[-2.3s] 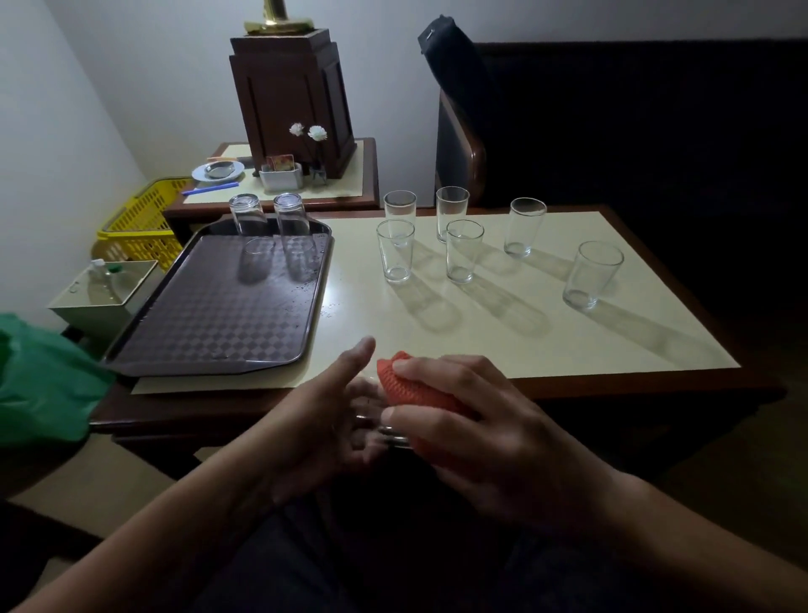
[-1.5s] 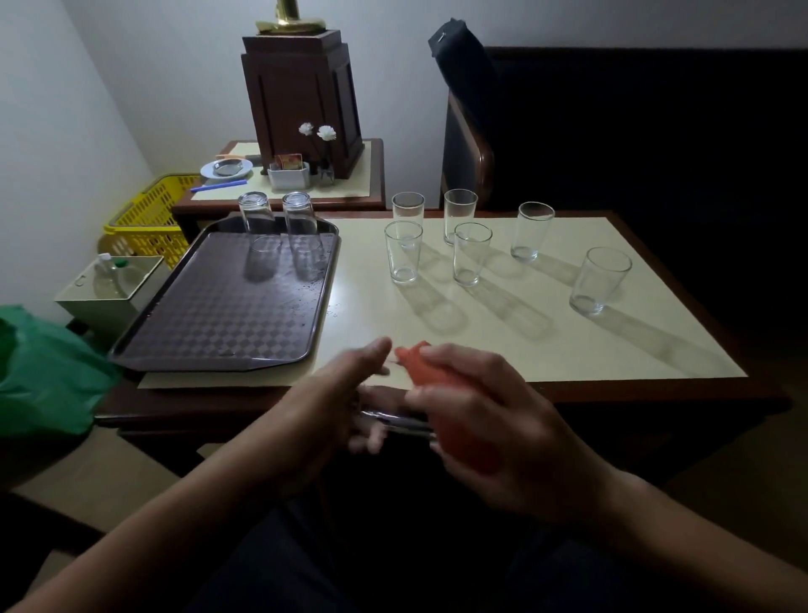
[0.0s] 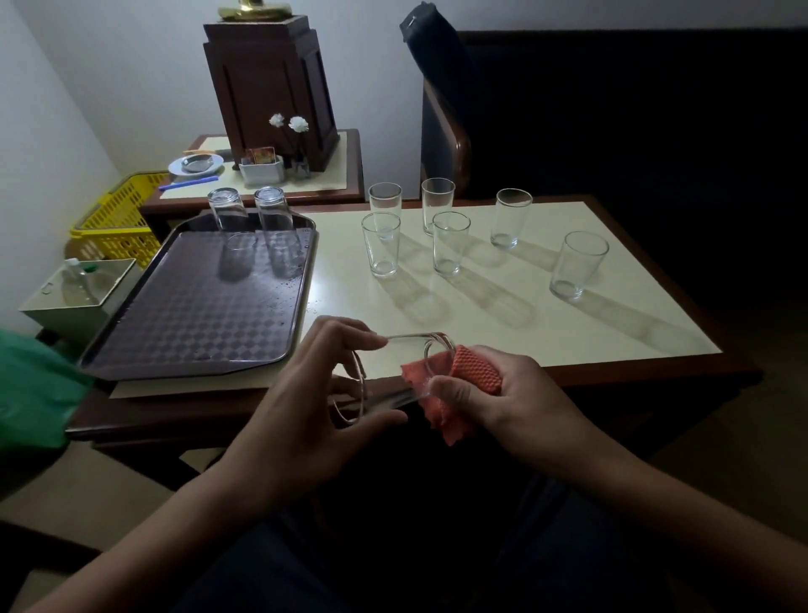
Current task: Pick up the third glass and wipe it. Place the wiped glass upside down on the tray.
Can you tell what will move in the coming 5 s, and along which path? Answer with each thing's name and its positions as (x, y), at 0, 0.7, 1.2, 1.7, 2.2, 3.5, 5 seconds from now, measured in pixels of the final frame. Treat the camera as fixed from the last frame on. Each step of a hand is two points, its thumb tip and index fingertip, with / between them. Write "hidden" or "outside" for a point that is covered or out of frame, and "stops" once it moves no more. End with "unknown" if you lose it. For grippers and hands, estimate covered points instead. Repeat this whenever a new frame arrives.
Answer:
clear drinking glass: (394, 375) (377, 355) (369, 380) (370, 377) (368, 400) (396, 393) (186, 222)
red cloth: (452, 386) (408, 412) (419, 380) (396, 437) (433, 386) (440, 392) (329, 277)
left hand: (407, 423)/(385, 348) (383, 340)/(391, 365) (367, 344)/(392, 370) (372, 349)/(401, 369) (370, 360)/(408, 383) (397, 403)/(380, 385) (202, 220)/(167, 194)
right hand: (433, 376)/(436, 375) (408, 427)/(420, 329) (418, 391)/(412, 341) (396, 439)/(398, 408) (430, 388)/(430, 362) (425, 391)/(430, 367) (326, 275)/(323, 259)

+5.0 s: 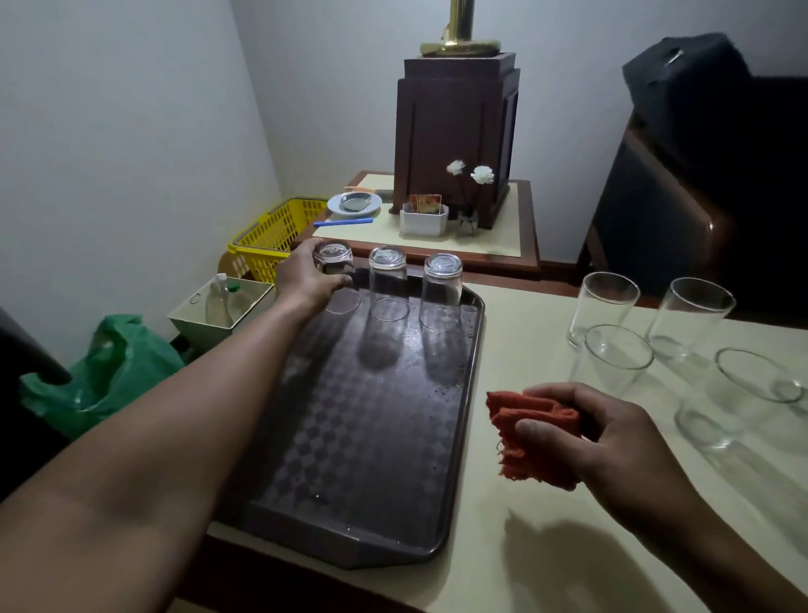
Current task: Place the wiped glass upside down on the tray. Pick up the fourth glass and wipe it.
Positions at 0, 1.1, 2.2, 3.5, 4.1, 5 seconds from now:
clear drinking glass: (609, 370) (702, 478) hidden hidden hidden outside
red cloth: (535, 436) outside hidden hidden hidden outside
left hand: (355, 280)/(325, 243) (697, 530)/(720, 443) unknown
right hand: (529, 430)/(527, 400) outside unknown

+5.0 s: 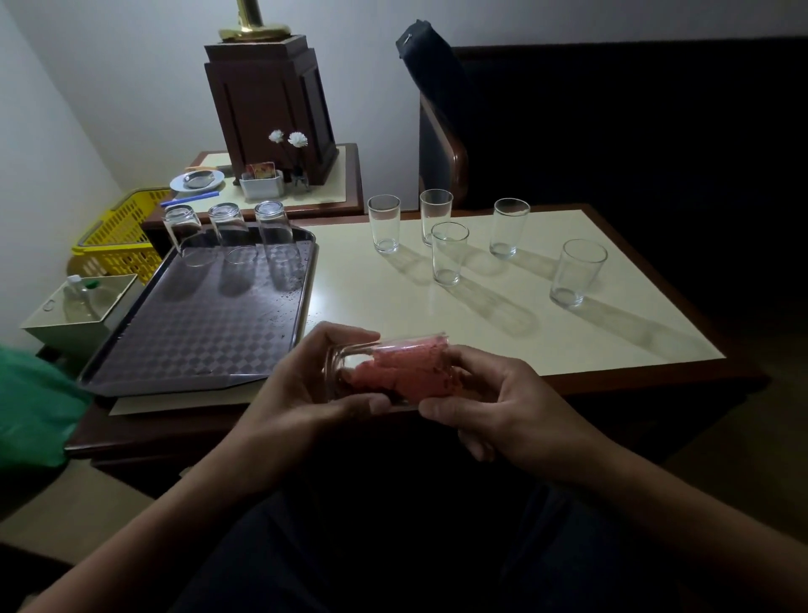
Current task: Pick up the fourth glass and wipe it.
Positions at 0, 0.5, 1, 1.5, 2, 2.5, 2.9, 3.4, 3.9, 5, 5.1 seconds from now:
clear drinking glass: (389, 373) (389, 369) (387, 372) (376, 370) (377, 372) (389, 409) (391, 401) (409, 383) (413, 390) (415, 400) (409, 404)
red cloth: (407, 370) (404, 372) (412, 371) (401, 370) (398, 370) (426, 390) (425, 433) (444, 396) (443, 391) (445, 369) (439, 379)
left hand: (380, 409)/(373, 347) (388, 387)/(380, 338) (385, 384)/(373, 349) (382, 401)/(367, 346) (371, 403)/(362, 351) (390, 384)/(390, 406) (399, 447)/(398, 376) (387, 403)/(390, 351) (394, 401)/(393, 360) (385, 379)/(386, 371) (388, 373)/(382, 382)
right hand: (424, 410)/(410, 357) (427, 408)/(426, 365) (424, 405)/(428, 365) (423, 424)/(419, 356) (442, 376)/(432, 364) (436, 414)/(440, 380) (414, 417)/(399, 428) (432, 405)/(444, 368) (437, 403)/(444, 358) (456, 348)/(423, 351) (449, 391)/(427, 361)

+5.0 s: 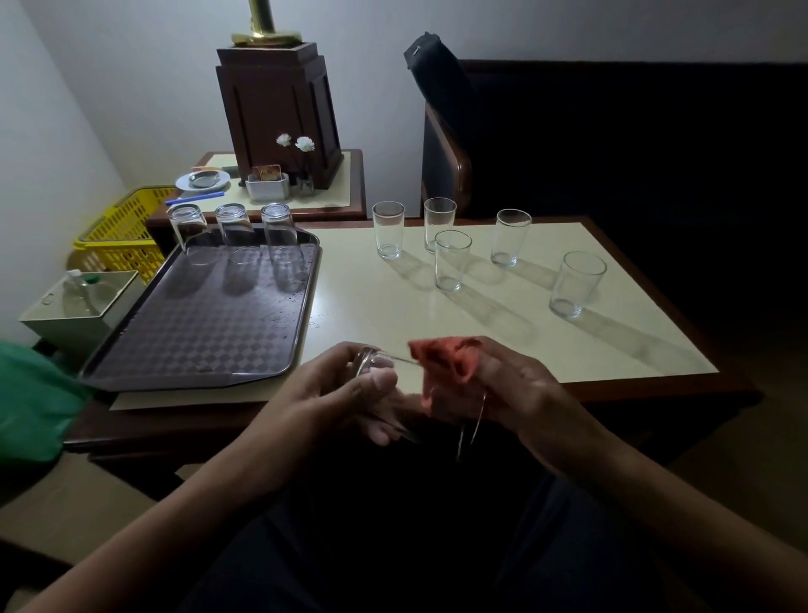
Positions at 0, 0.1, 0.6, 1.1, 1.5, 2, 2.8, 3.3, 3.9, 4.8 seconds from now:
clear drinking glass: (419, 402) (413, 406) (408, 415) (415, 410) (415, 407) (418, 405) (407, 418) (412, 410) (402, 382) (390, 413)
red cloth: (448, 373) (443, 382) (490, 368) (436, 418) (441, 395) (471, 418) (438, 416) (445, 408) (470, 419) (428, 423)
left hand: (392, 380)/(391, 373) (394, 375)/(386, 384) (392, 384)/(375, 392) (397, 407)/(398, 372) (394, 384)/(384, 366) (393, 415)/(390, 366) (398, 379)/(404, 413) (408, 388)/(404, 382) (410, 378)/(410, 367) (405, 380)/(390, 392)
right hand: (461, 352)/(428, 355) (452, 394)/(432, 364) (490, 345)/(485, 370) (430, 458)/(423, 378) (433, 407)/(433, 387) (456, 362)/(413, 389) (422, 450)/(418, 380) (419, 441)/(422, 375) (438, 388)/(410, 375) (428, 403)/(398, 392)

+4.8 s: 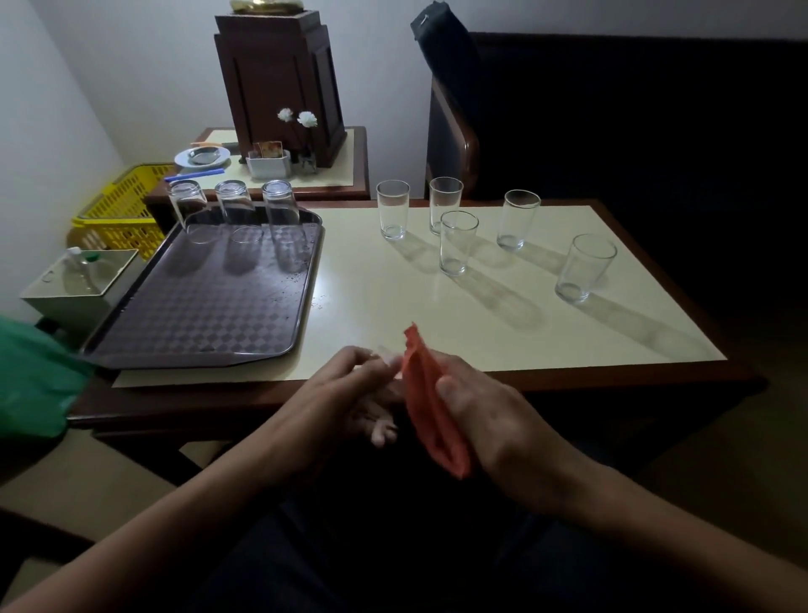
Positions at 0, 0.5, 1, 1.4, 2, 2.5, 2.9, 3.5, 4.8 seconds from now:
clear drinking glass: (394, 394) (447, 435) (412, 386) (407, 401) (402, 396) (410, 395) (406, 387) (406, 391) (426, 406)
red cloth: (433, 404) (464, 430) (439, 384) (421, 391) (448, 389) (454, 388) (447, 394) (438, 385) (443, 356)
left hand: (411, 361)/(394, 374) (434, 411)/(434, 364) (403, 343)/(393, 335) (399, 338)/(401, 357) (394, 339)/(393, 370) (410, 364)/(404, 382) (406, 366)/(401, 368) (388, 348)/(401, 371) (428, 385)/(456, 400)
right hand: (434, 384)/(403, 373) (429, 384)/(390, 419) (426, 409)/(419, 348) (428, 428)/(396, 377) (441, 427)/(424, 358) (435, 432)/(423, 357) (437, 426)/(423, 356) (418, 418)/(412, 357) (447, 353)/(414, 325)

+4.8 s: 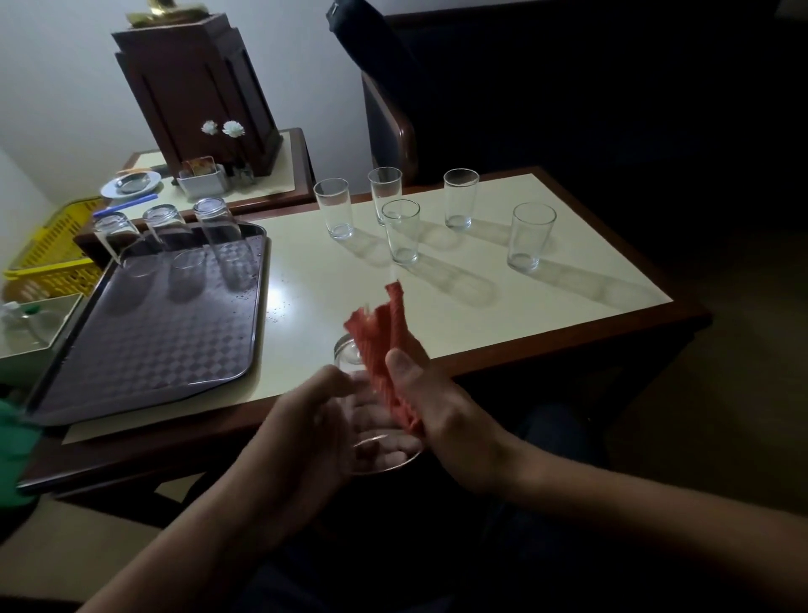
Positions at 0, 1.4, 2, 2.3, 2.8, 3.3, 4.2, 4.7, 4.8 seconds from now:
clear drinking glass: (374, 404) (383, 407) (383, 397) (387, 397) (365, 399) (369, 395) (340, 378) (372, 412) (376, 406)
red cloth: (385, 351) (432, 407) (422, 399) (426, 373) (418, 380) (399, 447) (433, 345) (396, 404) (412, 409)
left hand: (371, 383)/(406, 392) (391, 403)/(382, 401) (366, 376)/(372, 395) (382, 405)/(382, 415) (352, 370)/(368, 407) (344, 363)/(356, 383) (351, 420)/(334, 362) (365, 452)/(354, 382) (377, 455)/(359, 374)
right hand: (385, 348)/(353, 325) (399, 379)/(401, 370) (403, 363)/(394, 355) (411, 371)/(394, 349) (395, 377)/(384, 354) (380, 392)/(371, 382) (443, 298)/(424, 310) (392, 358)/(370, 371) (395, 355)/(364, 393)

